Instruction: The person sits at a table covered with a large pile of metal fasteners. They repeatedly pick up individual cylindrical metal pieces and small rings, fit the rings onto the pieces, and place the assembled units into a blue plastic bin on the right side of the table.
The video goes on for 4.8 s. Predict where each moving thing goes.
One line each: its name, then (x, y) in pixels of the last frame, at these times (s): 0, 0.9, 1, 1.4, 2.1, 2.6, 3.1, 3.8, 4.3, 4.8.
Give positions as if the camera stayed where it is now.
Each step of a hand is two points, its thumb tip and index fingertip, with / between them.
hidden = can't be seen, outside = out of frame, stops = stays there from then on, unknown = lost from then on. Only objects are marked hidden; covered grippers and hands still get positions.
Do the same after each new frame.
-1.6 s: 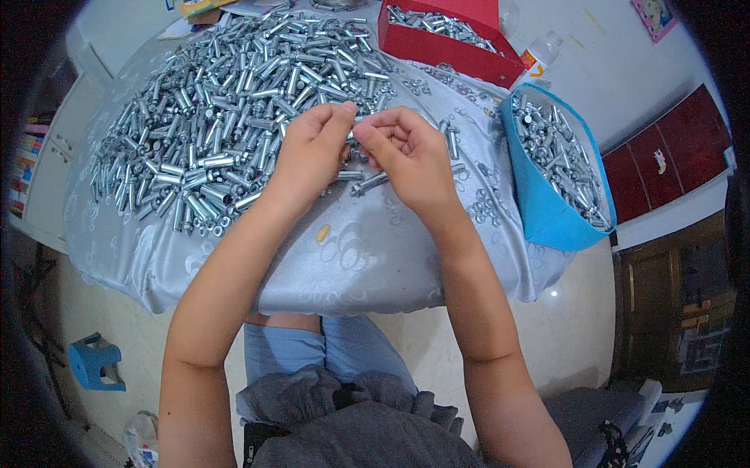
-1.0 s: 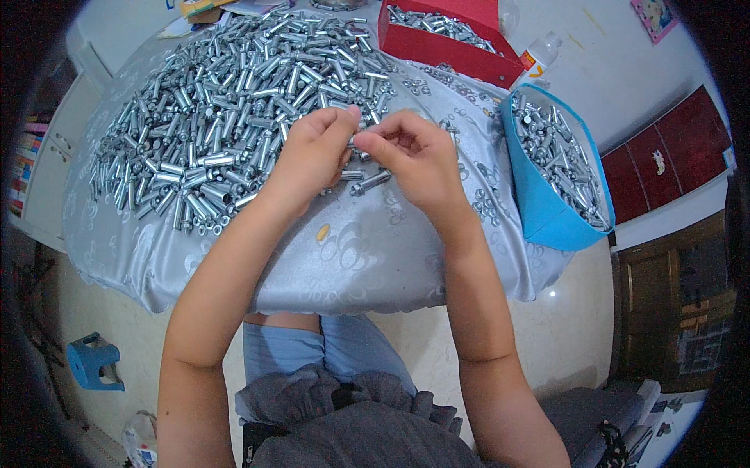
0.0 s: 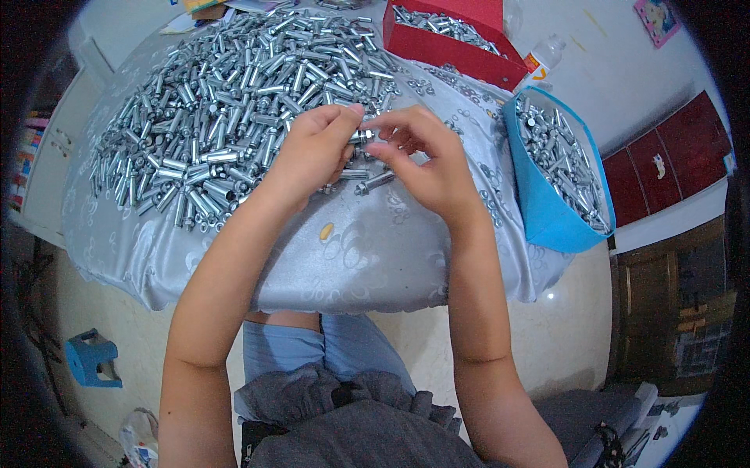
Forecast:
silver expansion bolt with sleeve: (355, 137) (361, 144) (363, 150) (360, 144) (363, 148) (369, 147) (386, 145) hidden hidden hidden
left hand: (361, 107)/(362, 135) (364, 116)/(373, 138) (366, 116)/(374, 139) (361, 113)/(367, 134) (361, 119)/(355, 127) (363, 115)/(361, 116) (384, 128)/(376, 128) (285, 55)/(368, 77) (274, 59)/(334, 73) (335, 88)/(341, 98)
right hand: (371, 149)/(378, 127) (364, 144)/(378, 157) (367, 149)/(382, 166) (362, 153)/(379, 160) (370, 134)/(372, 170) (382, 130)/(380, 152) (392, 117)/(383, 152) (553, 123)/(519, 118) (458, 162)/(449, 155) (451, 157)/(440, 137)

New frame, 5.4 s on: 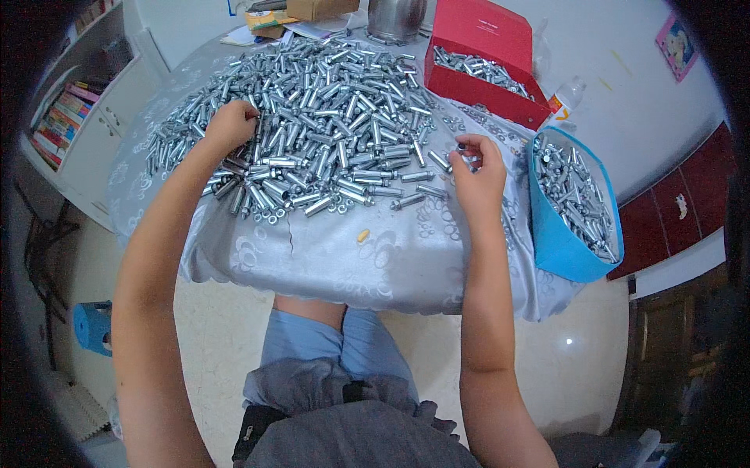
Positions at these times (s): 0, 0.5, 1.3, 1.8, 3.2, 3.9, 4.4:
left hand: (251, 120)/(255, 117) (256, 111)/(255, 98) (252, 110)/(252, 99) (256, 115)/(247, 99) stops

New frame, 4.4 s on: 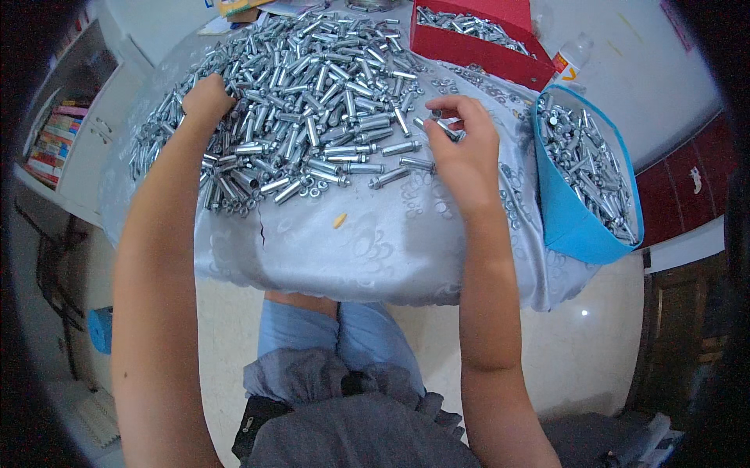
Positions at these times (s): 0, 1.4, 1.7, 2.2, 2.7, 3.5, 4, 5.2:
silver cylindrical sleeve: hidden hidden hidden (407, 115) (421, 103) hidden hidden hidden
silver threaded bolt: hidden (213, 86) (245, 82) (355, 83) (361, 110) (382, 119) hidden hidden
left hand: (228, 103)/(217, 92) (215, 73)/(205, 76) (250, 38)/(249, 48) (377, 77)/(379, 85) (400, 102)/(389, 111) (412, 113)/(405, 119) (400, 103)/(402, 121) (408, 119)/(408, 137)
right hand: (436, 123)/(437, 107) (435, 123)/(435, 106) (430, 127)/(431, 110) (413, 122)/(419, 97) (431, 110)/(435, 91) (404, 131)/(406, 114) (460, 110)/(464, 98) (469, 127)/(472, 124)

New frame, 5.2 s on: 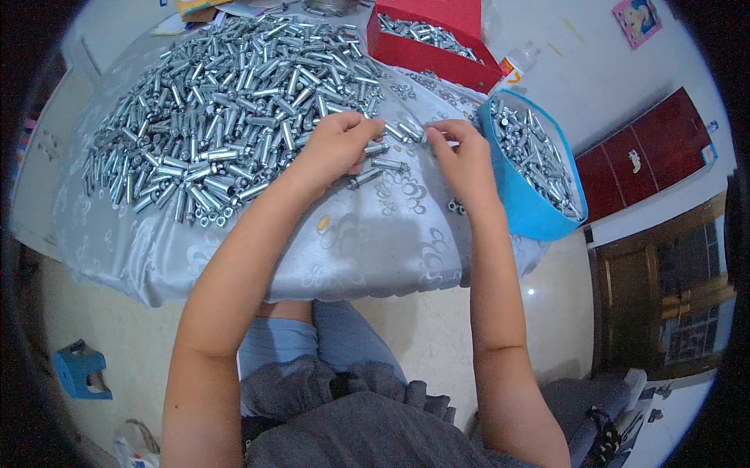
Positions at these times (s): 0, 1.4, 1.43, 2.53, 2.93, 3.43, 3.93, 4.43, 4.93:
small flat metal washer: (428, 129) (374, 133) (372, 131) hidden hidden hidden hidden hidden hidden
left hand: (382, 124)/(380, 140) (367, 118)/(351, 130) (365, 117)/(349, 129) (374, 106)/(370, 133) (372, 107)/(368, 132) (374, 117)/(369, 134) (376, 116)/(366, 134) (368, 116)/(366, 134) (367, 116)/(366, 134)
right hand: (434, 130)/(435, 127) (381, 133)/(373, 129) (380, 130)/(372, 126) (383, 123)/(379, 113) (402, 120)/(405, 115) (403, 129)/(405, 128) (401, 137)/(399, 126) (397, 133)/(401, 127) (395, 134)/(398, 130)

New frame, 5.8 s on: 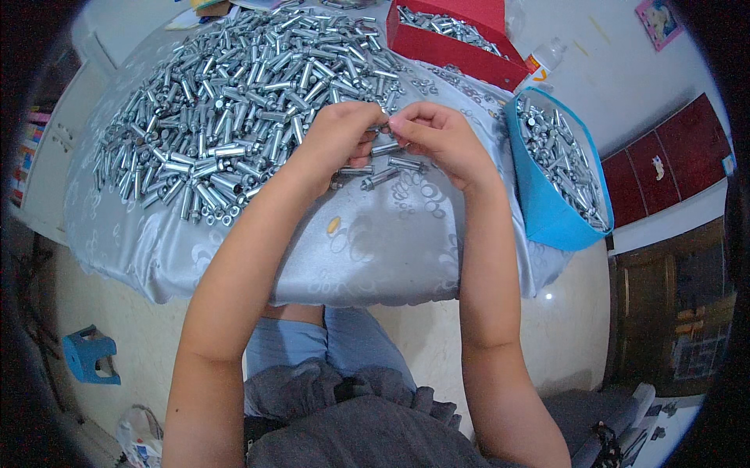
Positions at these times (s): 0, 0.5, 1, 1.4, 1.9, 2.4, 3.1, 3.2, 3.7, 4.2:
silver threaded bolt: (379, 126) (371, 118) (370, 112) (369, 108) (368, 103) (367, 109) (358, 109) (358, 110) (374, 119) (373, 119)
small silver hex nut: hidden hidden hidden hidden (379, 100) (374, 106) (365, 108) (365, 109) (381, 118) (378, 118)
left hand: (384, 115)/(375, 129) (375, 103)/(366, 119) (313, 54)/(317, 72) (334, 64)/(336, 83) (364, 85)/(367, 104) (361, 87)/(369, 105) (357, 84)/(366, 100) (357, 85)/(365, 101) (367, 93)/(371, 108) (369, 93)/(374, 104)
right hand: (394, 122)/(395, 126) (384, 118)/(384, 107) (336, 199)/(323, 181) (322, 199)/(319, 175) (382, 110)/(384, 96) (379, 118)/(380, 99) (394, 109)/(396, 113) (389, 122)/(393, 106) (386, 139)/(390, 123) (382, 145)/(386, 124)

